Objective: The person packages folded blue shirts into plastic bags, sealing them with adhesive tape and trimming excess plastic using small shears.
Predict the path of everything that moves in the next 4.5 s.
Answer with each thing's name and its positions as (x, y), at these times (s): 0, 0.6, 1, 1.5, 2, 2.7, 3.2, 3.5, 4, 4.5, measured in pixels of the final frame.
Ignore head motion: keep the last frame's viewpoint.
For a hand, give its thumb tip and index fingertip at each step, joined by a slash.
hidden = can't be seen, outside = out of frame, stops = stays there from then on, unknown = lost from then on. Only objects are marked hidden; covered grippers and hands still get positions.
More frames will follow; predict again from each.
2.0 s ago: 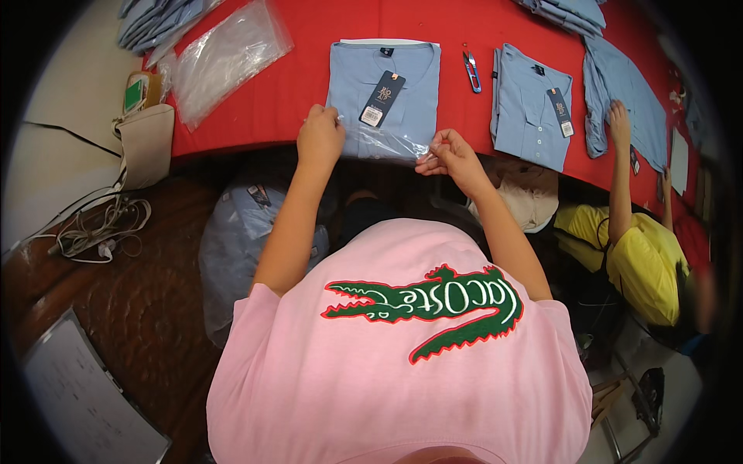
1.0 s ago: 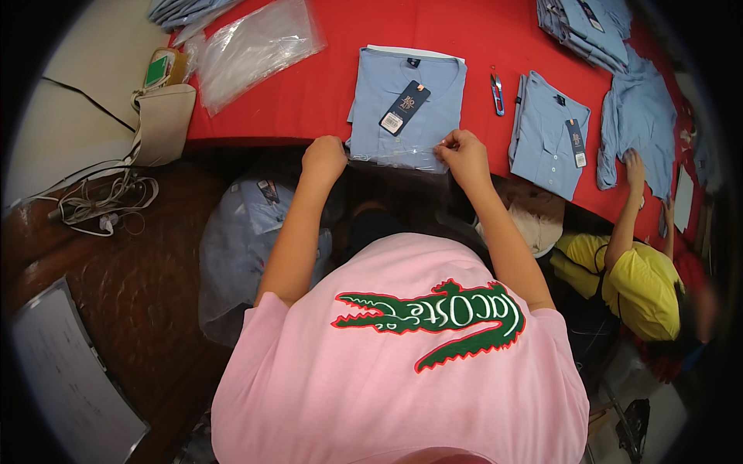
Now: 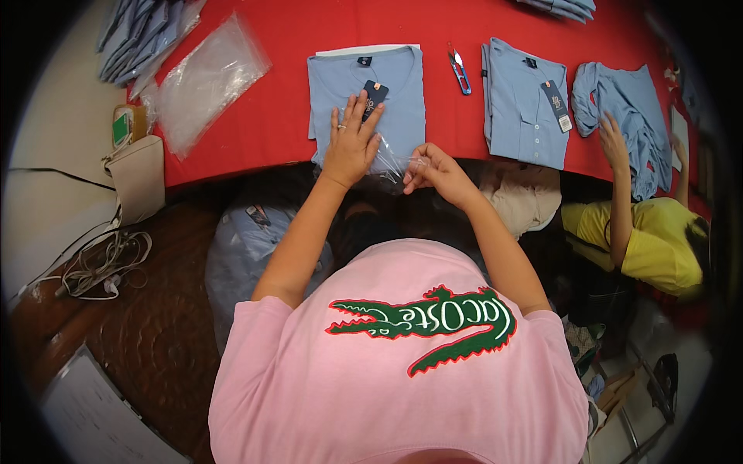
clear plastic bag: (378, 174) (399, 175) (402, 190) (403, 209) (386, 185) (369, 177) (373, 172) (380, 172) (385, 172) (387, 169)
left hand: (378, 136)/(385, 108) (381, 156)/(376, 151) (377, 209)/(372, 205) (363, 220)/(371, 221) (347, 181)/(346, 179) (309, 144)/(312, 145) (318, 140)/(313, 135) (342, 136)/(344, 126) (355, 143)/(345, 127) (354, 139)/(342, 132)
right hand: (414, 163)/(412, 162) (432, 165)/(432, 161) (433, 151)/(439, 149) (438, 202)/(449, 202) (428, 155)/(431, 149) (410, 146)/(417, 141) (418, 135)/(427, 133) (419, 157)/(425, 156) (433, 169)/(433, 166) (439, 158)/(439, 156)

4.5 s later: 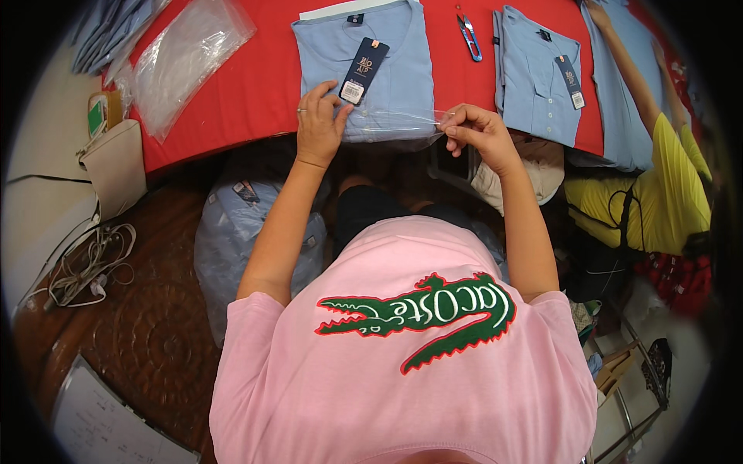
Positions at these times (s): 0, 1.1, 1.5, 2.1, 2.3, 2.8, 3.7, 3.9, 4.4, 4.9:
folded light blue shirt with tag: (366, 73) (366, 73) (366, 73) (366, 73) (374, 75) (378, 81) (369, 86) (366, 88) (362, 88) (371, 87)
clear plastic bag: (389, 139) (393, 132) (386, 137) (385, 130) (386, 120) (384, 114) (386, 151) (389, 159) (397, 157) (396, 126)
left hand: (350, 106)/(337, 99) (351, 106)/(345, 103) (338, 93)/(327, 92) (328, 109)/(323, 107) (335, 105)/(332, 103) (331, 94)/(327, 90) (399, 132)/(445, 122) (410, 140)/(443, 131) (402, 151)/(415, 148) (384, 116)/(382, 105)
right hand: (448, 128)/(446, 126) (446, 97)/(441, 98) (434, 93)/(435, 90) (417, 55)/(418, 32) (346, 24)/outside (340, 38)/(341, 13) (413, 167)/(412, 158) (414, 178)/(412, 171) (426, 159)/(424, 150) (440, 99)/(438, 92)

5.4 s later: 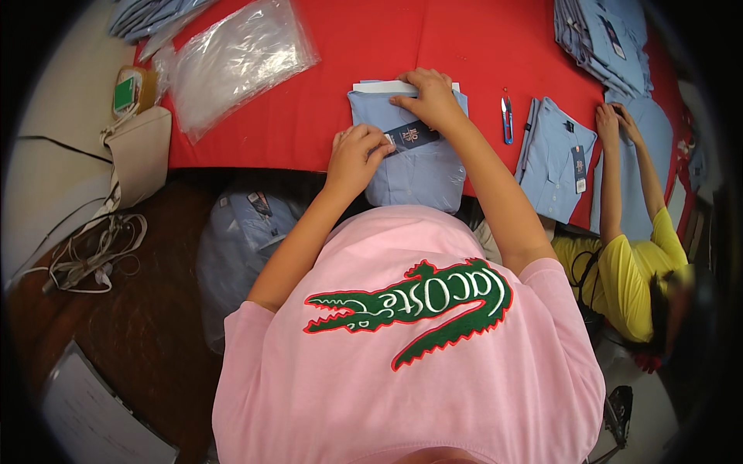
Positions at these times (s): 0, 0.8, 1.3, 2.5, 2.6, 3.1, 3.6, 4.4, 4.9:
folded light blue shirt with tag: (411, 148) (409, 150) (408, 141) (433, 20) (427, 63) (427, 62) (438, 24) (437, 56) (441, 59)
clear plastic bag: (416, 180) (413, 181) (410, 162) (432, 15) (428, 49) (430, 53) (437, 44) (436, 69) (440, 74)
left hand: (390, 149)/(384, 145) (376, 157)/(369, 154) (369, 122)/(360, 116) (390, 107)/(386, 100) (389, 145)/(388, 137) (430, 124)/(453, 100) (445, 75)/(453, 54) (423, 95)/(422, 87) (431, 125)/(432, 116)
right hand: (396, 101)/(401, 81) (460, 159)/(464, 151) (454, 129)/(457, 121) (491, 112)/(495, 103) (469, 139)/(471, 123) (432, 162)/(435, 132) (433, 155)/(434, 130) (456, 168)/(448, 146) (458, 135)/(466, 111)

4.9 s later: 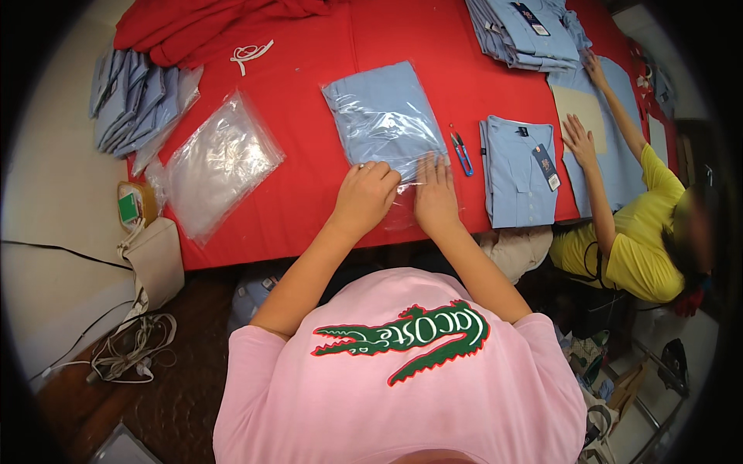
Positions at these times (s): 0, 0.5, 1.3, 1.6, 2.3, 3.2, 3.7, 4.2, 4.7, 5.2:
folded light blue shirt with tag: (385, 121) (388, 131) (395, 140) (393, 141) (393, 139) (390, 140) (393, 141) (390, 144) (392, 132) (392, 133)
clear plastic bag: (389, 136) (392, 147) (398, 153) (397, 153) (397, 153) (395, 151) (400, 154) (396, 162) (394, 155) (394, 156)
left hand: (394, 187)/(392, 179) (389, 196)/(383, 189) (348, 147)/(348, 149) (350, 145)/(353, 148) (353, 149)/(351, 150) (322, 133)/(326, 137) (343, 125)/(325, 130) (416, 138)/(401, 99) (404, 198)/(431, 165) (432, 185)/(430, 179)
right hand: (425, 183)/(423, 159) (429, 214)/(421, 195) (366, 152)/(360, 132) (364, 155)/(366, 140) (373, 148)/(372, 142) (357, 157)/(354, 133) (373, 158)/(384, 124) (451, 235)/(453, 208) (442, 237)/(439, 227) (429, 243)/(428, 236)

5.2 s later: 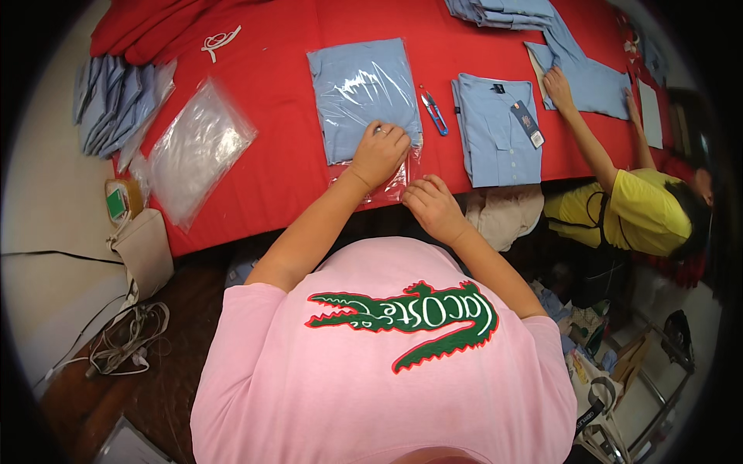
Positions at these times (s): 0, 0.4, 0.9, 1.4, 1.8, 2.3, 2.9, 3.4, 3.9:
left hand: (407, 148)/(405, 141) (371, 182)/(372, 156) (354, 210)/(351, 199) (347, 182)/(346, 177) (341, 176)/(346, 172) (346, 212)/(344, 208) (345, 226)/(340, 218) (355, 205)/(347, 199) (350, 203)/(348, 199)
right hand: (408, 207)/(406, 200) (452, 188)/(445, 169) (438, 188)/(431, 177) (439, 158)/(439, 154) (445, 164)/(445, 157) (365, 185)/(339, 174) (361, 179)/(333, 170) stops

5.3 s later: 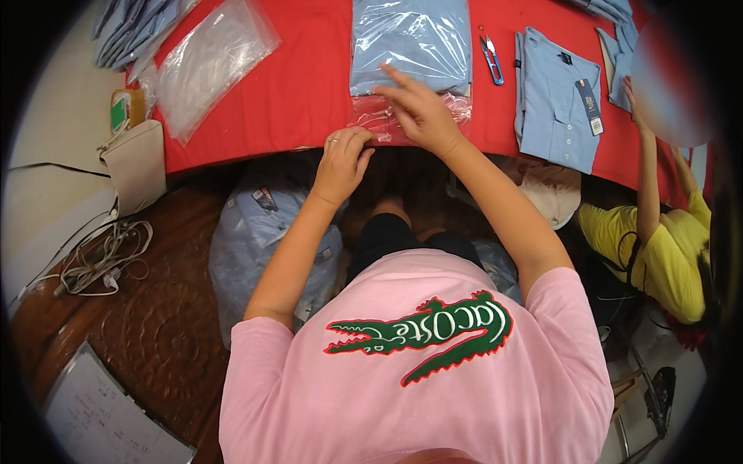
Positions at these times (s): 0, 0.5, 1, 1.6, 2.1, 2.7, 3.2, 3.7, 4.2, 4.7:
clear plastic bag: (410, 64) (410, 64) (409, 61) (408, 59) (409, 46) (408, 41) (412, 40) (409, 31) stops
left hand: (372, 150)/(370, 135) (363, 146)/(359, 143) (392, 55)/(393, 30) (435, 67)/(450, 36) (379, 130)/(384, 106) (372, 61)/(386, 64) (371, 57)/(366, 46) (420, 75)/(435, 47) (430, 51)/(440, 20) (421, 38)/(434, 16)
right hand: (394, 105)/(377, 88) (460, 156)/(457, 138) (465, 151)/(467, 148) (456, 153)/(454, 133) (469, 111)/(463, 107) (466, 67)/(462, 68) (468, 70)/(482, 76) (426, 84)/(441, 49) (432, 61)/(449, 27) (429, 46)/(446, 19)

